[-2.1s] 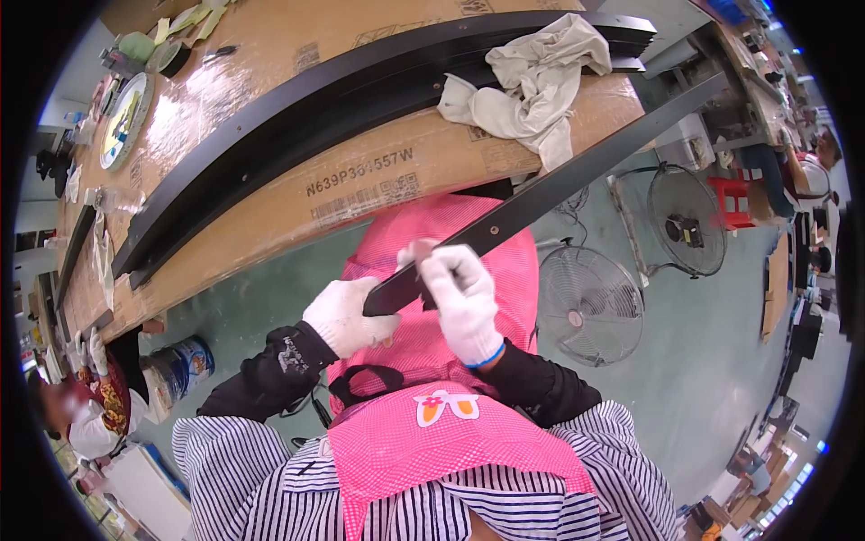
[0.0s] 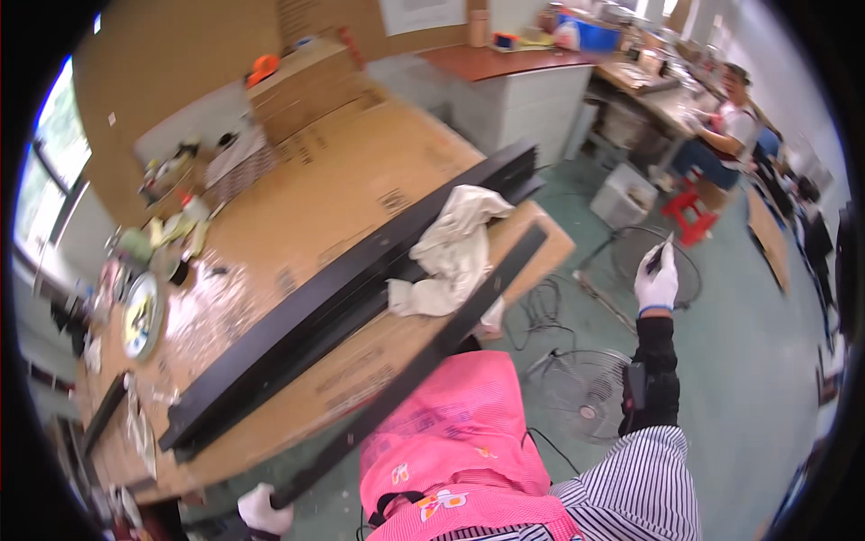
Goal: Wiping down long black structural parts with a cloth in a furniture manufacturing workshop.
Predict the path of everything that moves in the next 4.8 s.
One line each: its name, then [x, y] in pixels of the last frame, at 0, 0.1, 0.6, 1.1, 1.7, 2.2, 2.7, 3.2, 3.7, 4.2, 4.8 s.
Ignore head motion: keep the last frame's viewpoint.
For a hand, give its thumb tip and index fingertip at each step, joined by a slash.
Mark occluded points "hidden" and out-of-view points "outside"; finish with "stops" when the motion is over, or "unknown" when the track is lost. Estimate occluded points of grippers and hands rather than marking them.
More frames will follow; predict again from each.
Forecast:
long black strip with holes: [378, 407] [342, 372] [298, 201] [340, 217] [323, 223] stops
long black strip with holes: hidden hidden hidden hidden hidden [345, 272] [359, 305] [384, 360] [398, 361] [415, 353] [411, 356]
off-white wiping cloth: [449, 254] [449, 254] [449, 254] [449, 254] [449, 254] [440, 267] [450, 284] [503, 280] [521, 253] [617, 243] [561, 222]
small dark hand tool: [657, 258] [592, 266] [499, 274] [501, 277] hidden hidden hidden hidden hidden hidden hidden
left hand: [288, 500]/[274, 496] [268, 477]/[255, 469] [276, 239]/[261, 221] [312, 248]/[300, 236] [326, 322]/[306, 294] [305, 328]/[288, 304] [330, 354]/[308, 332] [359, 394]/[345, 370] [354, 405]/[335, 367] stops
right hand: [669, 244]/[664, 241] [604, 247]/[596, 249] [489, 264]/[492, 266] [491, 267]/[495, 267] [503, 250]/[506, 258] [448, 252]/[464, 236] [437, 313]/[446, 294] [506, 291]/[514, 287] [500, 266]/[506, 266] [625, 223]/[629, 224] [557, 230]/[560, 221]

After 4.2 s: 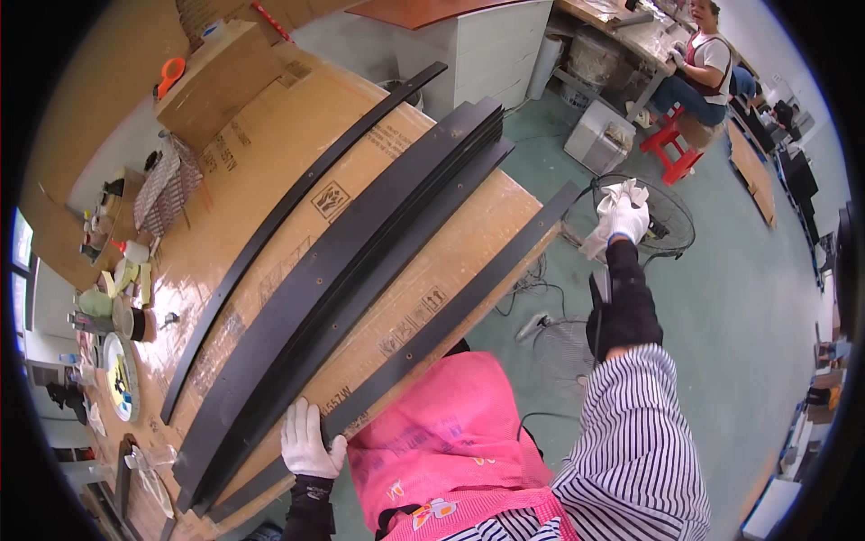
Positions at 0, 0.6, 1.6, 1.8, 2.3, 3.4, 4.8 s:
off-white wiping cloth: [615, 210] [548, 195] [561, 180] [596, 198] [576, 186] [575, 270] [468, 253]
left hand: [340, 436]/[309, 405] [336, 439]/[308, 410] [339, 439]/[311, 409] [339, 436]/[311, 406] [340, 437]/[314, 405] [311, 451]/[285, 432] [353, 418]/[328, 405]
right hand: [623, 184]/[626, 185] [543, 202]/[546, 191] [558, 165]/[566, 168] [591, 180]/[592, 182] [576, 181]/[585, 178] [596, 247]/[598, 244] [453, 258]/[464, 229]

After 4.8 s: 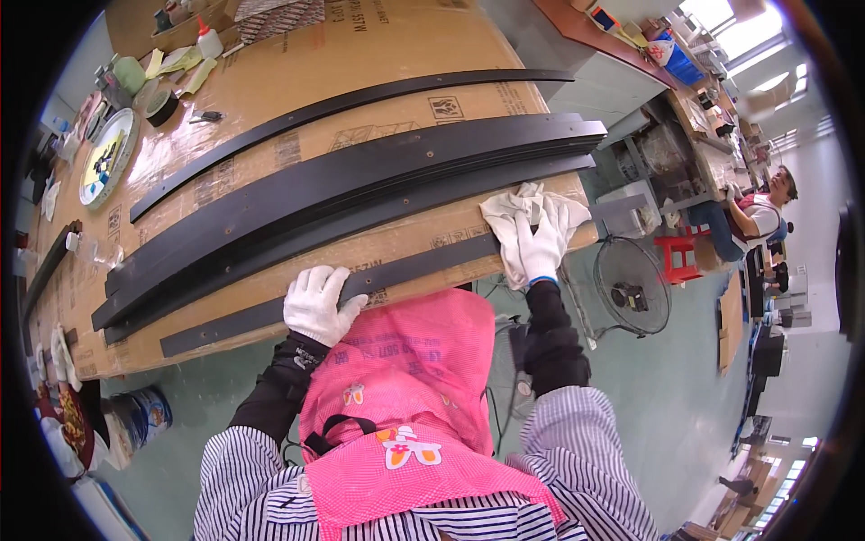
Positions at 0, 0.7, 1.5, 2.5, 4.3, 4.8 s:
long black strip with holes: [419, 265] [419, 260] [513, 232] [513, 229] [504, 241] [501, 232]
off-white wiping cloth: [527, 219] [508, 232] [379, 281] [433, 269] [482, 256] [354, 278]
left hand: [358, 299]/[344, 273] [196, 355]/[177, 320] [296, 333]/[286, 304] [298, 329]/[276, 304] [289, 333]/[267, 310] [290, 326]/[274, 303]
right hand: [511, 217]/[530, 202] [502, 231]/[506, 223] [393, 289]/[383, 275] [454, 250]/[444, 230] [504, 232]/[501, 211] [347, 308]/[337, 290]

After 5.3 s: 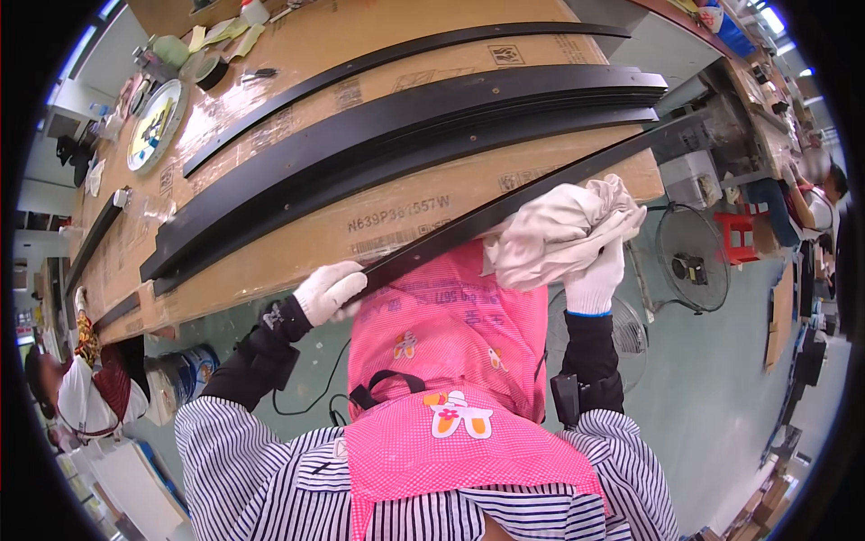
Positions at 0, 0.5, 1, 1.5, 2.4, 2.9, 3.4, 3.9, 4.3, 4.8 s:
long black strip with holes: [541, 187] [526, 214] [537, 210] [460, 240] [434, 266] [408, 291] [424, 295] [415, 298] [401, 320] [407, 313]
off-white wiping cloth: [561, 230] [512, 220] [442, 237] [529, 193] [563, 177] [591, 182] [610, 222] [621, 235] [451, 268] [630, 129]
left hand: [362, 275]/[358, 290] [334, 359]/[335, 329] [345, 368]/[335, 366] [306, 357]/[293, 345] [411, 296]/[400, 276] [315, 361]/[309, 339] [345, 356]/[350, 314] [361, 354]/[362, 341] [354, 340]/[350, 378] [341, 341]/[345, 383]
right hand: [607, 223]/[589, 193] [513, 238]/[511, 216] [440, 278]/[428, 260] [540, 188]/[547, 170] [541, 198]/[545, 179] [602, 175]/[609, 156] [609, 234]/[604, 227] [606, 244]/[615, 242] [462, 267]/[480, 251] [645, 122]/[653, 124]

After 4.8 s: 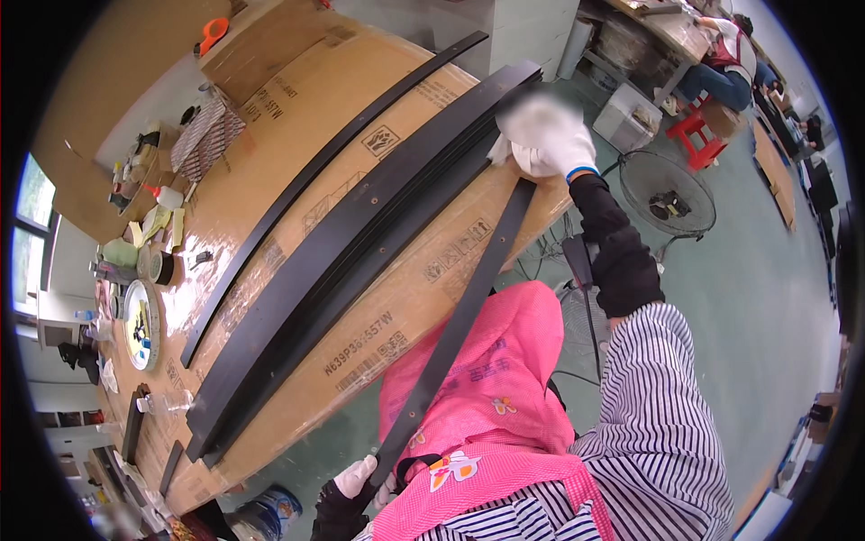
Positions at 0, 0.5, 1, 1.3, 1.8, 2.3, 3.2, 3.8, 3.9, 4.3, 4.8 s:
long black strip with holes: [415, 408] [402, 453] [420, 424] [421, 421] [414, 442] stops
off-white wiping cloth: [524, 135] [390, 169] [413, 159] stops
small dark hand tool: hidden hidden [551, 203] [572, 232] hidden hidden hidden hidden hidden hidden hidden
left hand: [369, 456]/[391, 485] [383, 455]/[398, 480] [394, 452]/[409, 470] [387, 454]/[405, 476] [383, 483]/[386, 490] [383, 490]/[388, 490] [380, 498]/[387, 492] [383, 497]/[389, 493] [382, 499]/[389, 494] [380, 501]/[388, 493] [386, 494]/[391, 491]
right hand: [533, 119]/[544, 113] [403, 135]/[412, 133] [537, 157]/[529, 152] [556, 206]/[550, 208] [534, 216]/[529, 217] [520, 220]/[517, 204] [522, 228]/[518, 210] unknown

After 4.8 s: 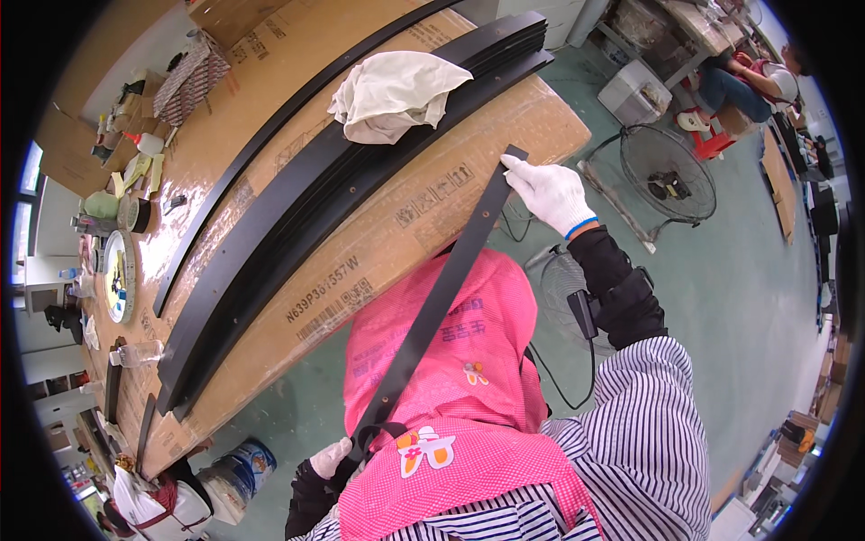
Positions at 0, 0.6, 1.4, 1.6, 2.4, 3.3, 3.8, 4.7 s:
long black strip with holes: [381, 406] [380, 406] [381, 407] [383, 404] [382, 405] [386, 402] [392, 399] [381, 385]
left hand: [350, 451]/[355, 448] [347, 457]/[354, 452] [350, 449]/[357, 452] [346, 457]/[356, 447] [348, 455]/[352, 449] [355, 456]/[359, 452] [355, 441]/[363, 462] [339, 423]/[358, 459]
right hand: [510, 181]/[507, 162] [510, 179]/[506, 160] [512, 178]/[508, 159] [547, 148]/[558, 130] [582, 113]/[574, 112] [476, 257]/[468, 239] [454, 302]/[439, 287] [448, 297]/[444, 291]

